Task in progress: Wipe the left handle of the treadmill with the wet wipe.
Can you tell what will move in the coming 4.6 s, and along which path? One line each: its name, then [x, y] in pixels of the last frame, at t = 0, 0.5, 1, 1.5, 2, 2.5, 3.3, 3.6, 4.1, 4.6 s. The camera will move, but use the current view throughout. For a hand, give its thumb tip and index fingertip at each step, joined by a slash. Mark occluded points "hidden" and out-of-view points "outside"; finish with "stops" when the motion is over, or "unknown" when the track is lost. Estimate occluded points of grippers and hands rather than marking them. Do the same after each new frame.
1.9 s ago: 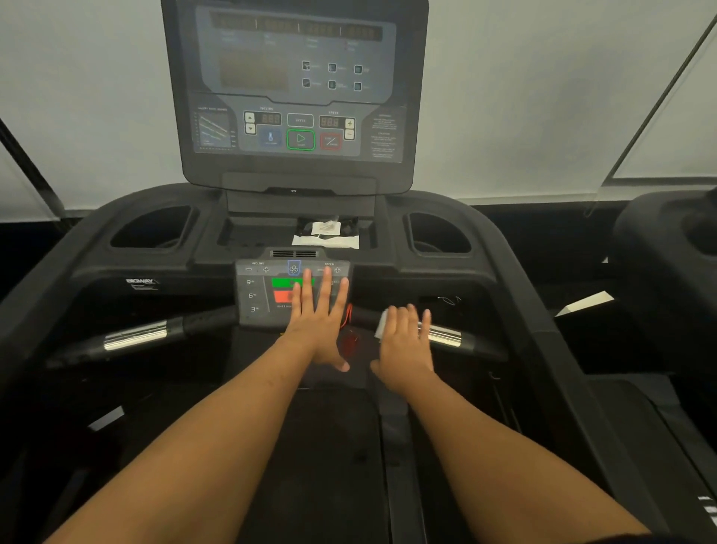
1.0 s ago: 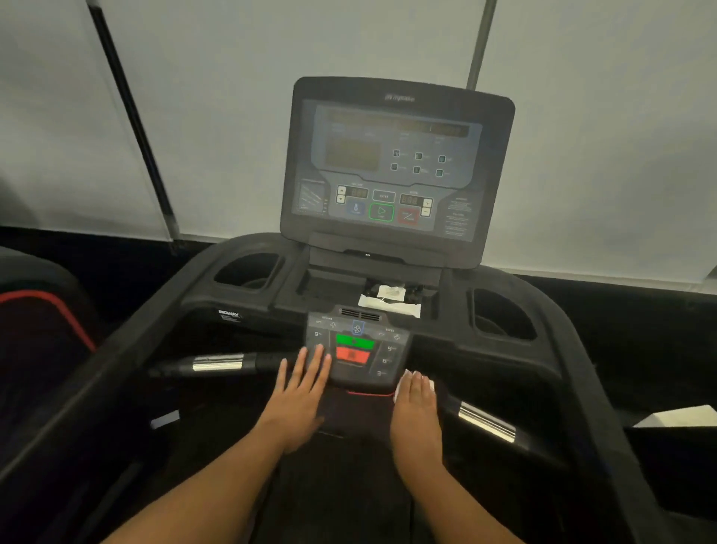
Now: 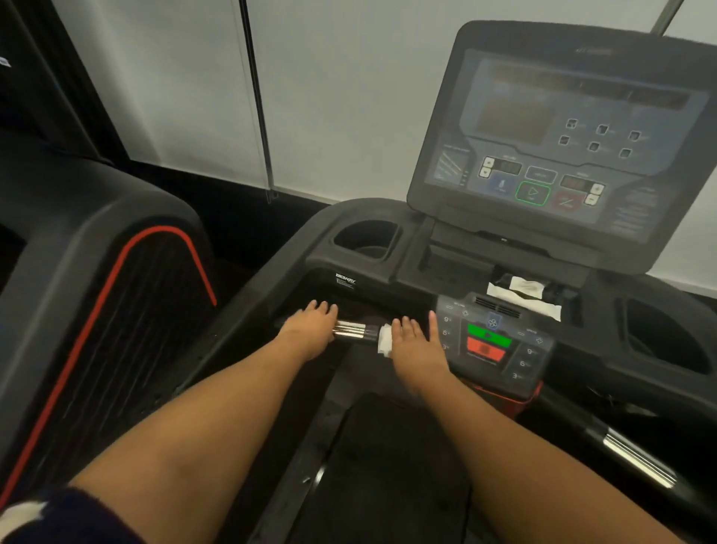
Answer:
white wet wipe: [385, 340] [388, 331] [393, 333] [390, 329] [379, 326] [365, 324] [355, 323] [355, 323] [392, 330] [396, 329]
left hand: [326, 333]/[332, 304] [313, 333]/[323, 315] [311, 335]/[322, 317] [314, 335]/[322, 321] [317, 335]/[323, 324] [324, 330]/[322, 322] [324, 329]/[324, 317] [324, 331]/[322, 321] stops
right hand: [399, 352]/[398, 313] [401, 350]/[401, 318] [405, 343]/[409, 316] [402, 346]/[405, 316] [391, 348]/[393, 317] [375, 344]/[375, 313] [367, 341]/[365, 309] [367, 341]/[366, 310] [406, 344]/[404, 314] [410, 350]/[408, 317]

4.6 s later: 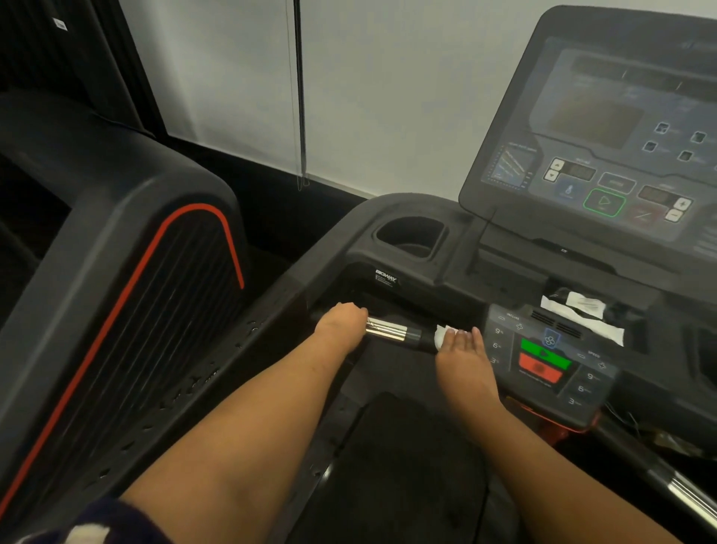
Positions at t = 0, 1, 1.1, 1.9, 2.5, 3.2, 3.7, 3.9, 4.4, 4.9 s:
white wet wipe: [441, 335] [427, 332] [431, 329] [409, 323] [388, 321] [376, 319] [373, 317] [376, 315] [363, 318] [359, 314]
left hand: [357, 330]/[359, 318] [357, 328]/[359, 313] [358, 327]/[360, 313] [359, 330]/[362, 306] [291, 299]/[252, 272] [294, 303]/[256, 303] stops
right hand: [455, 359]/[456, 323] [441, 347]/[442, 314] [436, 356]/[435, 320] [414, 349]/[413, 314] [399, 339]/[398, 304] [387, 339]/[385, 304] [381, 341]/[380, 304] [382, 347]/[377, 310] [369, 342]/[372, 306] [337, 362]/[359, 317]

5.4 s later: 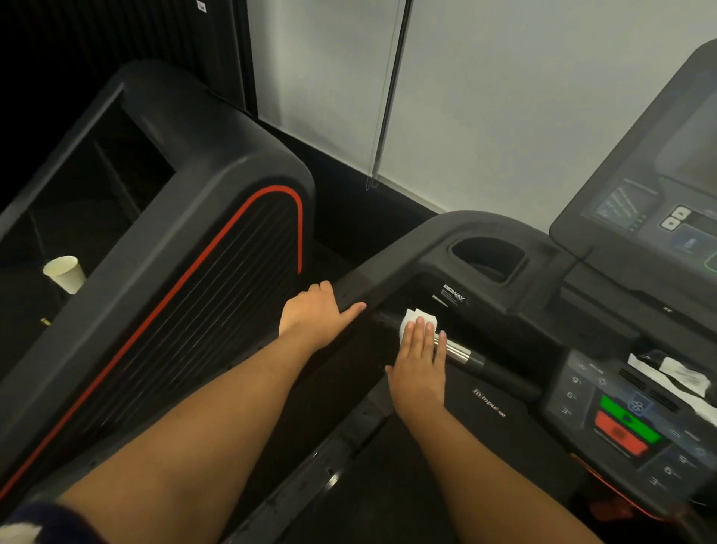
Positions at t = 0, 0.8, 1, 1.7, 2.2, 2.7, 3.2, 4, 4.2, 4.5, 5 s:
white wet wipe: [417, 321] [407, 317] [407, 316] [393, 313] [393, 311] [391, 316] [408, 332] [459, 349] [421, 332] [396, 317] [391, 331]
right hand: [388, 358]/[418, 320] [376, 345]/[407, 310] [376, 350]/[404, 314] [371, 339]/[391, 303] [374, 343]/[390, 302] [375, 343]/[392, 300] [409, 353]/[422, 313] [437, 382]/[472, 348] [413, 358]/[434, 323] [391, 340]/[395, 302] [406, 369]/[391, 338]

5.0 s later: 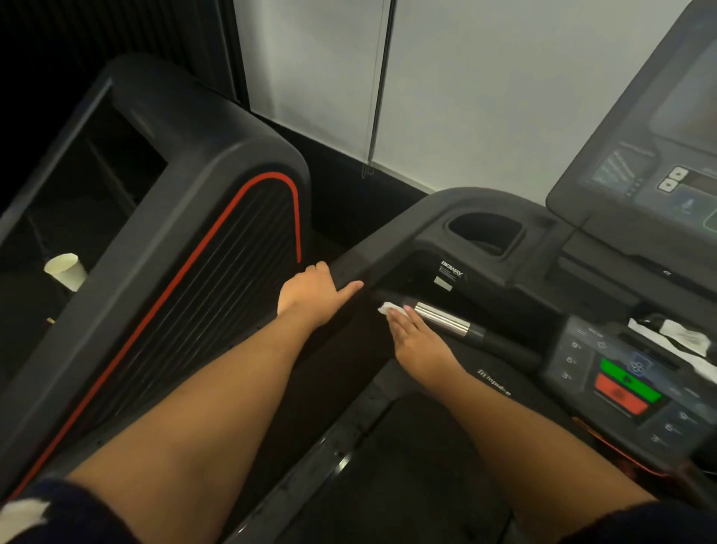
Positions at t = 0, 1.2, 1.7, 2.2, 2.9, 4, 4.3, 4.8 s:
white wet wipe: [390, 308] [485, 328] [490, 329] [331, 247] [331, 282] [329, 267] [327, 265] [332, 269]
left hand: [359, 280]/[320, 268] [362, 279]/[321, 272] [314, 312]/[293, 286] [308, 313]/[295, 305] [309, 307]/[306, 295] [313, 310]/[303, 299] [313, 311]/[304, 297] [315, 309]/[302, 291]
right hand: [406, 345]/[390, 316] [485, 365]/[474, 325] [480, 347]/[474, 326] [342, 270]/[342, 235] [350, 272]/[347, 277] [340, 266]/[347, 265] [337, 268]/[336, 268] [338, 274]/[345, 263]

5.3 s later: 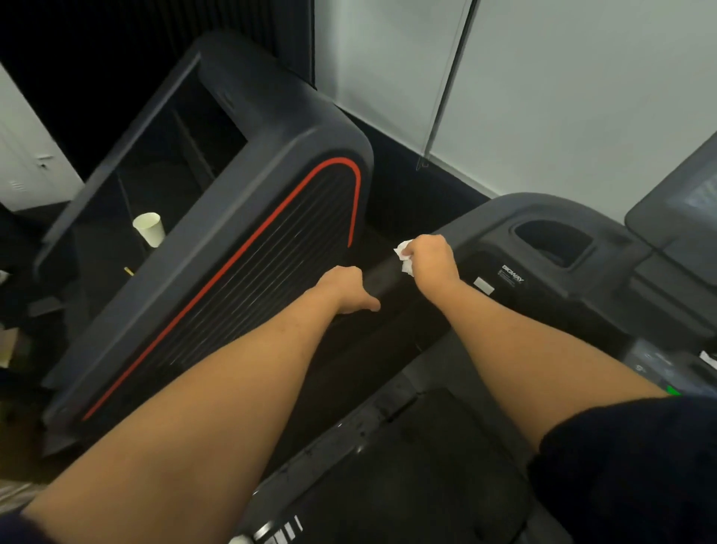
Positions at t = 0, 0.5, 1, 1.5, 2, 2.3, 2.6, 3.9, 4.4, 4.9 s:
white wet wipe: [404, 255] [402, 248] [395, 253] [404, 250] [398, 254] [401, 254] [393, 262] [372, 263] [370, 264] [401, 253]
left hand: [381, 305]/[361, 288] [377, 312]/[361, 292] [379, 314]/[364, 293] [379, 313]/[363, 292] [379, 312]/[362, 291] [375, 315]/[352, 290] [367, 321]/[347, 287] stops
right hand: [412, 254]/[415, 253] [415, 250]/[408, 254] [406, 263]/[405, 258] [414, 254]/[412, 251] [413, 254]/[404, 257] [414, 251]/[407, 248] [401, 262]/[414, 260] [379, 266]/[381, 258] [381, 269]/[377, 260] [417, 258]/[406, 254]

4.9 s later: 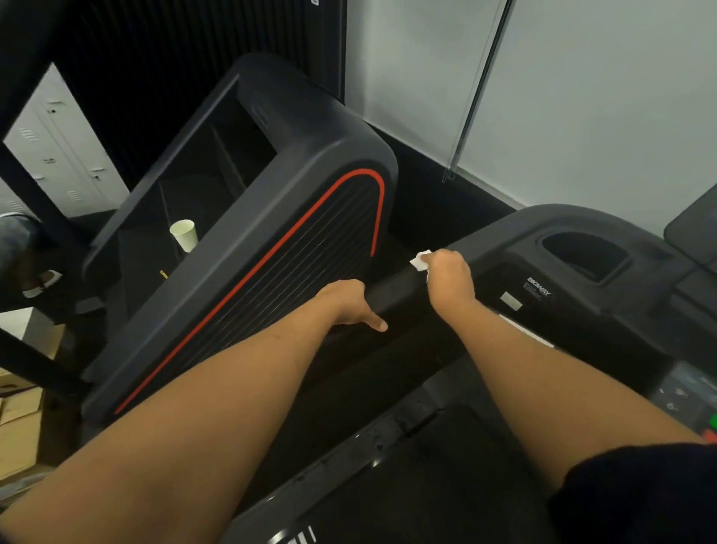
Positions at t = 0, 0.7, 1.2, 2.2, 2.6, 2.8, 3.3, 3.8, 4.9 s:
white wet wipe: [421, 261] [369, 282] [366, 287] [365, 290] [360, 284] [355, 289] [357, 285] [342, 295] [337, 298]
left hand: [387, 325]/[365, 298] [349, 340]/[334, 318] [348, 338]/[334, 318] [335, 343]/[322, 318] [332, 344]/[325, 310] [332, 344]/[325, 314] [333, 345]/[326, 307] [334, 345]/[325, 318] [325, 356]/[316, 327]
right hand: [437, 266]/[426, 262] [376, 290]/[383, 285] [366, 292]/[379, 296] [373, 302]/[376, 305] [368, 293]/[368, 292] [354, 292]/[368, 294] [361, 297]/[368, 284] [340, 320]/[347, 299] [345, 309]/[352, 296]

